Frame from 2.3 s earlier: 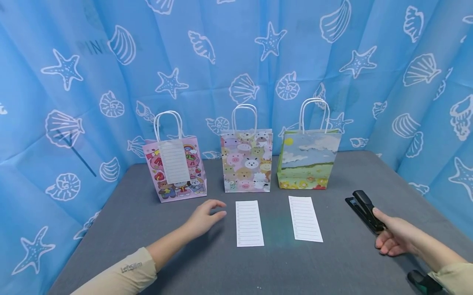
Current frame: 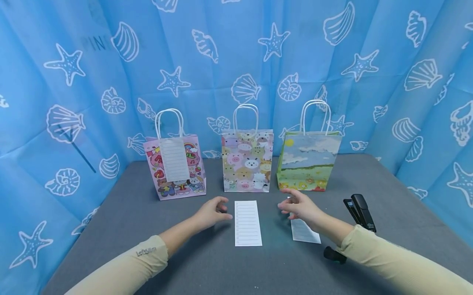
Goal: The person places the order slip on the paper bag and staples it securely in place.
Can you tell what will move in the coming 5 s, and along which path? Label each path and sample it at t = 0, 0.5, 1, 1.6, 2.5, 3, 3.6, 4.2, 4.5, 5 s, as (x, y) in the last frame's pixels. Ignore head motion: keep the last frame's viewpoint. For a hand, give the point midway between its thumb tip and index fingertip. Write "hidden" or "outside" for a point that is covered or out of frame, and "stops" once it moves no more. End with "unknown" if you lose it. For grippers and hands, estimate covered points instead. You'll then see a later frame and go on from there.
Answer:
white lined order slip: (248, 223) (248, 223) (248, 223) (248, 223) (247, 224) (247, 222) (246, 217) (247, 208) (248, 202) (249, 190)
left hand: (234, 210) (236, 209) (237, 206) (241, 205) (242, 211) (242, 209) (241, 206) (240, 197) (241, 193) (241, 180)
right hand: (284, 198) (272, 202) (264, 202) (259, 203) (258, 208) (261, 211) (261, 205) (261, 193) (261, 186) (261, 174)

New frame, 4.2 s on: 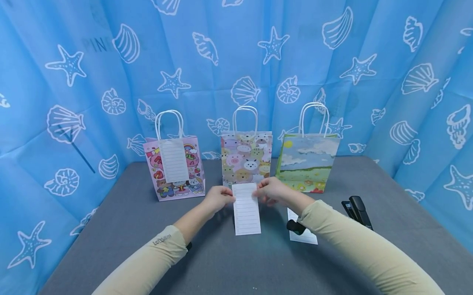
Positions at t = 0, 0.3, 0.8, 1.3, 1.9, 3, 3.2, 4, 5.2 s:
white lined order slip: (246, 209) (247, 203) (248, 191) (248, 179) (247, 165) (245, 157) stops
left hand: (239, 198) (240, 194) (240, 181) (241, 170) (238, 154) (244, 136) stops
right hand: (260, 194) (260, 187) (260, 175) (262, 164) (263, 152) (260, 145) (263, 143) (261, 135) (304, 133)

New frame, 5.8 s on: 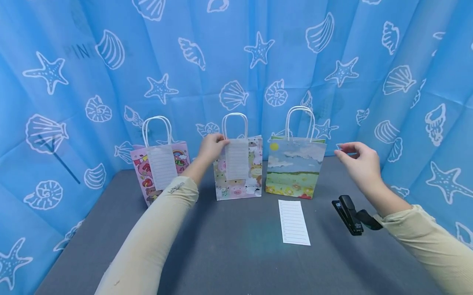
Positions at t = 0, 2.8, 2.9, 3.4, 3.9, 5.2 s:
black stapler: (347, 215) (343, 211) (343, 208) (336, 199) (319, 187) (285, 163)
right hand: (343, 148) (348, 211) (347, 209) (333, 201) (323, 187) (305, 151)

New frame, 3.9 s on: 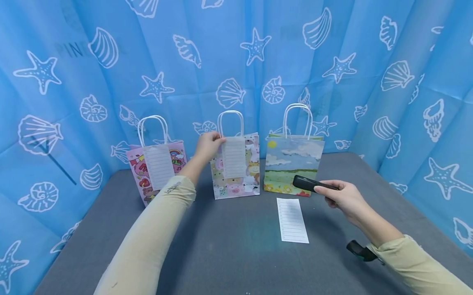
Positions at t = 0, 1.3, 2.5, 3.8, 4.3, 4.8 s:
black stapler: (316, 186) (284, 163) (258, 134) (233, 128) stops
right hand: (321, 185) (302, 149) (261, 132) (233, 126) stops

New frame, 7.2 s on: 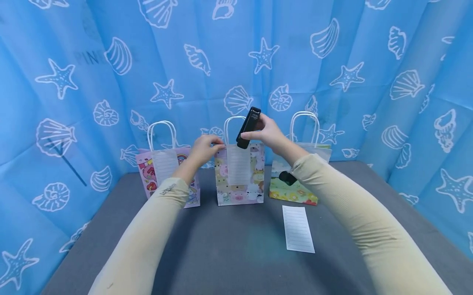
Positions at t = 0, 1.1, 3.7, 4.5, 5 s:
black stapler: (248, 127) (293, 144) hidden (357, 223) (356, 218)
left hand: (229, 145) (228, 144) (234, 158) (242, 165) (254, 166)
right hand: (251, 127) (304, 136) unknown

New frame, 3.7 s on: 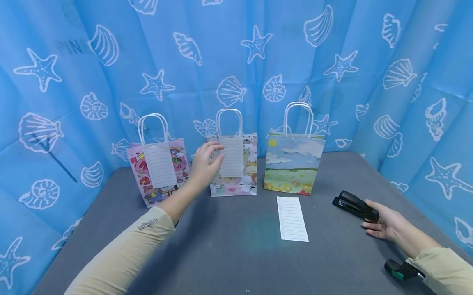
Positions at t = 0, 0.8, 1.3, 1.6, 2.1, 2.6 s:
left hand: (228, 151) (236, 158) (248, 159) (265, 176) (277, 194) (282, 200)

